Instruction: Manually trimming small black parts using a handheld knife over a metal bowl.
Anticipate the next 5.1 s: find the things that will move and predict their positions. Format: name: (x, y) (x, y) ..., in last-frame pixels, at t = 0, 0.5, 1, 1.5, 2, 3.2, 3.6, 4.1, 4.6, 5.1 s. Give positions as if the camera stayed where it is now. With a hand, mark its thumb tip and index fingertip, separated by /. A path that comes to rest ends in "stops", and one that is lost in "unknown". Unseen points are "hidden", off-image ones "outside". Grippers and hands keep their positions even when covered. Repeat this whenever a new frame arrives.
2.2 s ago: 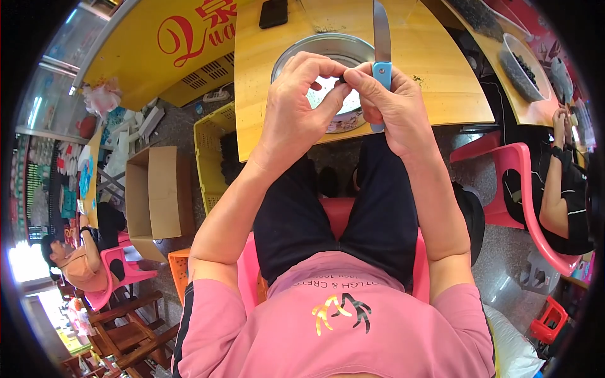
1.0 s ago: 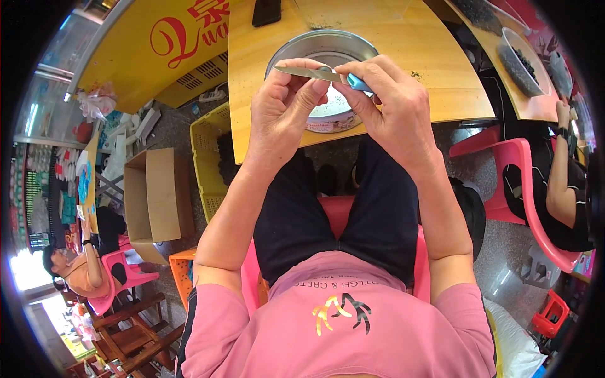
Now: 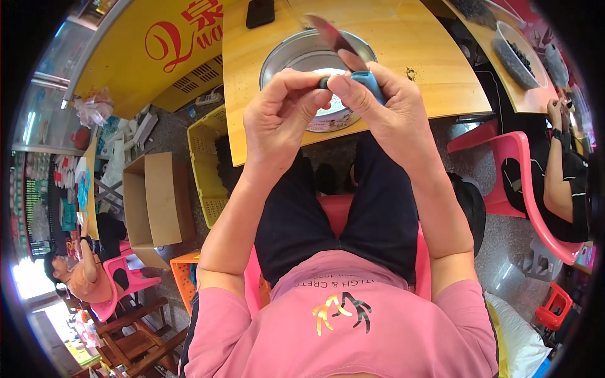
blue-handled knife: (360, 71) (352, 73) (335, 87) (342, 82) (359, 70) (365, 67) (374, 55) (370, 59) stops
left hand: (324, 96)/(323, 80) (323, 103)/(321, 85) (313, 96)/(311, 77) (319, 91)/(319, 75) (324, 94)/(322, 78) (280, 97)/(284, 92) (324, 72)/(333, 46) (342, 80)/(330, 26) (342, 86)/(333, 77) (341, 90)/(336, 75)
right hand: (339, 82)/(343, 91) (338, 86)/(336, 85) (346, 92)/(333, 72) (354, 85)/(339, 63) (337, 82)/(333, 85) (353, 73)/(359, 84) (356, 65)/(359, 75) (343, 72)/(340, 72) (341, 74)/(340, 75) (350, 69)/(340, 68)

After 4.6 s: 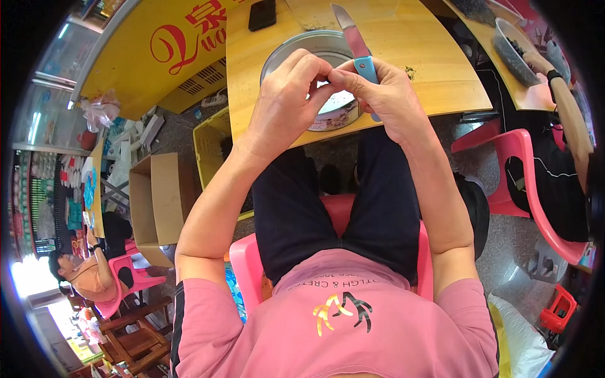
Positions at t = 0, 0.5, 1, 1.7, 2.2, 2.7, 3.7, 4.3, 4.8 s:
blue-handled knife: (363, 59) (365, 57) (363, 58) (333, 75) (362, 58) (364, 60) (366, 63) (371, 50) (380, 51)
small black part: (328, 78) (334, 75) (333, 78) (312, 68) (333, 111) (331, 88) hidden hidden hidden
left hand: (338, 84)/(329, 75) (337, 88)/(332, 74) (334, 88)/(328, 76) (309, 78)/(313, 66) (324, 108)/(325, 91) (324, 97)/(327, 81) (279, 87)/(283, 86) (324, 65)/(325, 55) (342, 81)/(336, 65)
right hand: (336, 72)/(336, 73) (345, 67)/(335, 66) (344, 70)/(334, 69) (339, 80)/(330, 62) (354, 66)/(352, 54) (342, 78)/(332, 74) (355, 70)/(359, 78) (354, 59)/(352, 68) (359, 58)/(349, 63)

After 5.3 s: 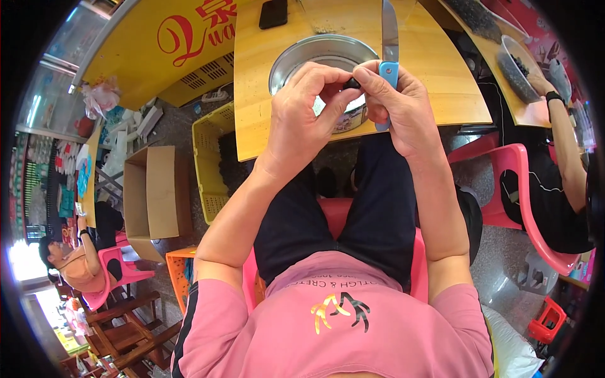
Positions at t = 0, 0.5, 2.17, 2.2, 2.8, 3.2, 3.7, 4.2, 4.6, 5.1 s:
blue-handled knife: (389, 64) (376, 68) (362, 71) (364, 72) (381, 66) (365, 77) (365, 75) (374, 66) (388, 63) (388, 64)
small black part: (352, 84) (341, 86) (329, 91) (327, 88) (232, 114) hidden hidden hidden hidden hidden
small black part: hidden hidden hidden hidden hidden hidden hidden (328, 69) (348, 70) (350, 83)
left hand: (350, 93)/(346, 80) (340, 95)/(341, 85) (324, 102)/(321, 87) (324, 101)/(320, 86) (236, 125)/(229, 116) (267, 102)/(266, 96) (292, 107)/(290, 99) (333, 83)/(338, 75) (345, 76)/(345, 59) (345, 89)/(347, 81)
right hand: (364, 70)/(358, 74) (356, 80)/(349, 82) (352, 85)/(354, 76) (350, 84)/(350, 79) (361, 73)/(361, 82) (355, 85)/(363, 91) (355, 82)/(364, 90) (358, 74)/(361, 83) (362, 70)/(358, 69) (363, 78)/(358, 82)

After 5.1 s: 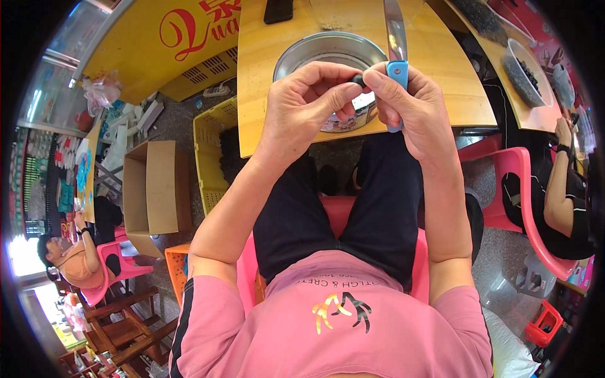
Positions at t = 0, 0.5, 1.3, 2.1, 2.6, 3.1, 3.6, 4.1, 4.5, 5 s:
blue-handled knife: (398, 62) (358, 80) (365, 75) (380, 67) (377, 73) (375, 71) (388, 61) (382, 65) (388, 67) (350, 80)
small black part: (359, 80) (332, 69) (335, 93) (263, 96) hidden hidden hidden hidden hidden hidden
small black part: hidden hidden hidden hidden hidden hidden (347, 77) (349, 84) (352, 83) (331, 73)
left hand: (354, 87)/(355, 78) (329, 75)/(331, 69) (326, 99)/(330, 87) (262, 106)/(261, 92) (288, 86)/(289, 81) (291, 98)/(291, 93) (350, 84)/(353, 61) (353, 94)/(356, 61) (352, 94)/(349, 81) (330, 82)/(329, 76)
right hand: (373, 76)/(366, 80) (355, 89)/(356, 76) (362, 79)/(363, 66) (363, 78)/(354, 80) (365, 80)/(367, 91) (364, 77)/(366, 87) (366, 70)/(362, 71) (358, 77)/(355, 76) (368, 73)/(357, 75) (351, 89)/(351, 75)

